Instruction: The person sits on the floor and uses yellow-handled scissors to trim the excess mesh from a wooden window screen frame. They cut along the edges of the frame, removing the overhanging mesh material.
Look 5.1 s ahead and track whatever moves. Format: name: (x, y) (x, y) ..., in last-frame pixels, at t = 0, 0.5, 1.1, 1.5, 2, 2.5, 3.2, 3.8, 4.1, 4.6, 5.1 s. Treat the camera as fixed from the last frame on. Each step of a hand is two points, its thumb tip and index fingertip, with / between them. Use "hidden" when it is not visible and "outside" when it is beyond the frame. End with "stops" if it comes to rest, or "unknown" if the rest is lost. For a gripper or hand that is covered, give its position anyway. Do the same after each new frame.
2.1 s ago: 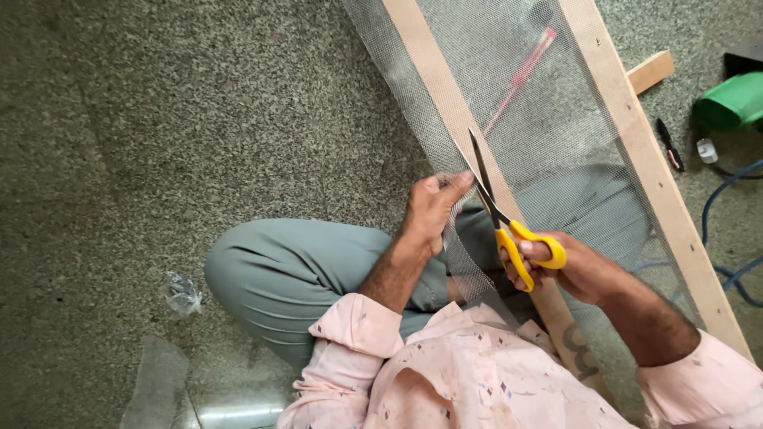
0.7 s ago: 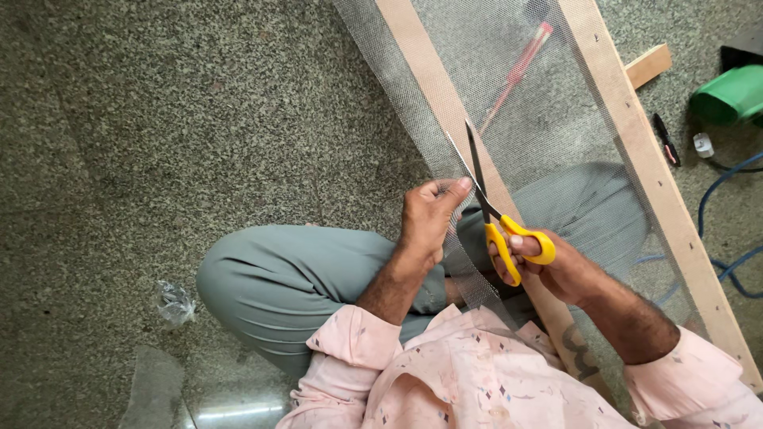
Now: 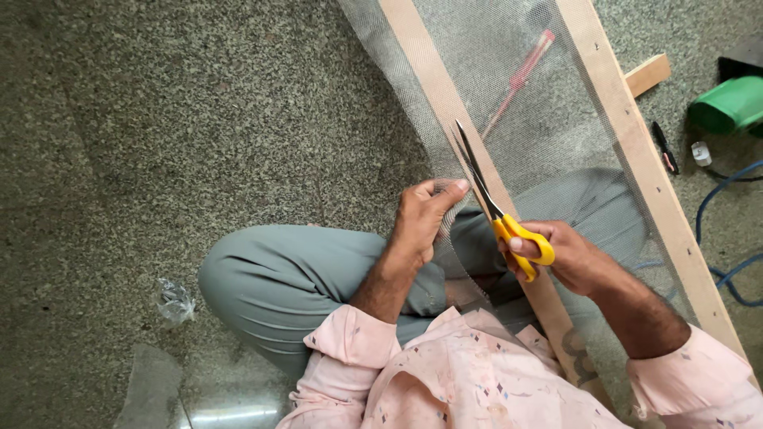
yellow-handled scissors: (497, 214) (494, 208) (496, 202) (491, 199) (473, 208) (483, 199) (479, 187) (477, 189) (459, 197) (465, 191) (465, 184)
wooden frame with mesh screen: (570, 182) (574, 175) (573, 179) (567, 182) (550, 179) (552, 178) (553, 181) (549, 176) (542, 180) (547, 177) (548, 179)
left hand: (462, 185)/(466, 185) (461, 157)/(461, 157) (465, 163)/(467, 162) (455, 160)/(461, 158) (442, 157)/(443, 160) (445, 153)/(449, 159) (444, 158)/(450, 170) (438, 162)/(445, 165) (423, 143)/(426, 147) (431, 145)/(431, 156) (435, 146)/(432, 162)
right hand: (511, 241)/(503, 249) (502, 235)/(500, 246) (511, 224)/(503, 235) (496, 227)/(495, 235) (494, 227)/(481, 240) (496, 221)/(491, 232) (492, 207)/(484, 219) (484, 211)/(484, 221) (463, 222)/(473, 234) (478, 207)/(474, 223) (471, 205)/(472, 215)

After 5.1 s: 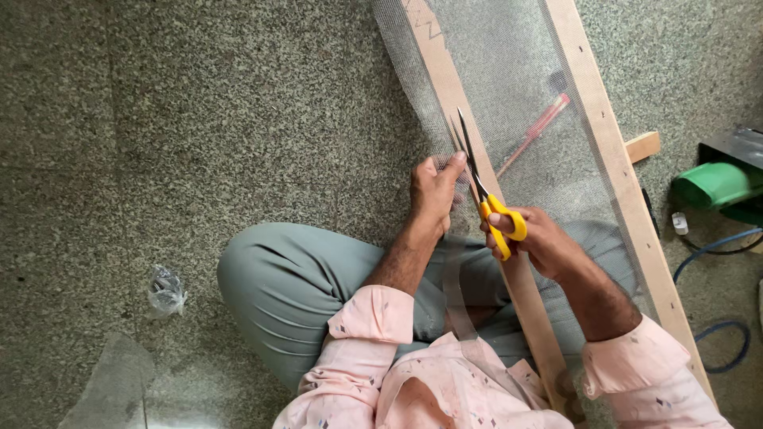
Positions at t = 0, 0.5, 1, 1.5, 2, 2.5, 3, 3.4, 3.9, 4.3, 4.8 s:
yellow-handled scissors: (488, 198) (487, 197) (487, 178) (493, 182) outside (753, 289) outside outside (739, 300) (566, 311) (538, 244)
wooden frame with mesh screen: (563, 207) (563, 208) (570, 210) (579, 213) (562, 245) (606, 235) (645, 244) (627, 246) (611, 239) (645, 255) (634, 239)
left hand: (461, 156)/(453, 171) (454, 153)/(455, 155) (459, 156)/(458, 159) (455, 156)/(455, 162) (452, 143)/(450, 137) (538, 101)/(538, 96) (549, 140)/(544, 132) (527, 195)/(519, 187) (508, 183)/(496, 179) (523, 192)/(517, 202) (512, 201)/(512, 210)
right hand: (493, 218)/(485, 228) (494, 215)/(488, 224) (496, 198)/(484, 208) (502, 208)/(495, 219) outside (736, 289)/(706, 288) (737, 295)/(713, 290) (714, 305)/(697, 301) (669, 313)/(651, 306) (586, 338)/(564, 335) (555, 268)/(538, 274)

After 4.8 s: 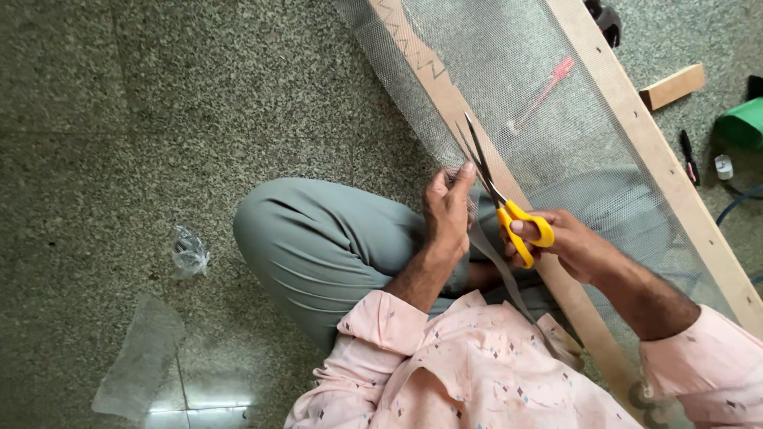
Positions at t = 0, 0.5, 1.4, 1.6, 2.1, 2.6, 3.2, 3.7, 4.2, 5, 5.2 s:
yellow-handled scissors: (502, 206) (506, 200) (501, 192) (500, 192) (501, 191) (500, 193) (505, 195) (501, 197) stops
left hand: (466, 163)/(471, 174) (466, 167)/(469, 178) (465, 154)/(463, 158) (464, 154)/(467, 160) (464, 155)/(465, 161) (462, 157)/(466, 161) (460, 159)/(466, 165) (461, 160)/(463, 166) stops
right hand: (517, 225)/(507, 237) (516, 220)/(513, 230) (516, 207)/(510, 222) (515, 206)/(506, 220) (512, 210)/(508, 218) (525, 209)/(505, 221) (520, 214)/(512, 224) (517, 213)/(505, 225) (522, 212)/(505, 223) (514, 210)/(509, 221) (512, 210)/(508, 219)

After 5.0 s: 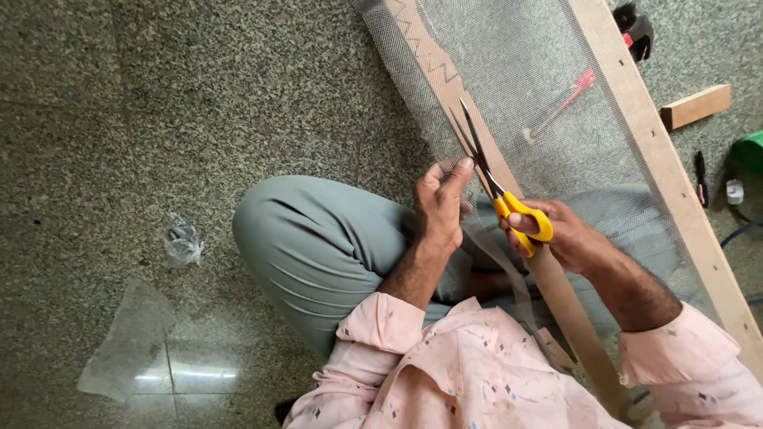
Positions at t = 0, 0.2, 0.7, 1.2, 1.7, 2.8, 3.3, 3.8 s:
right hand: (512, 216)/(505, 225) (511, 215)/(504, 223) (501, 232)/(501, 237) (512, 222)/(498, 231) (505, 223)/(497, 230) (517, 217)/(491, 230) (509, 225)/(492, 232) (519, 230)/(496, 237)

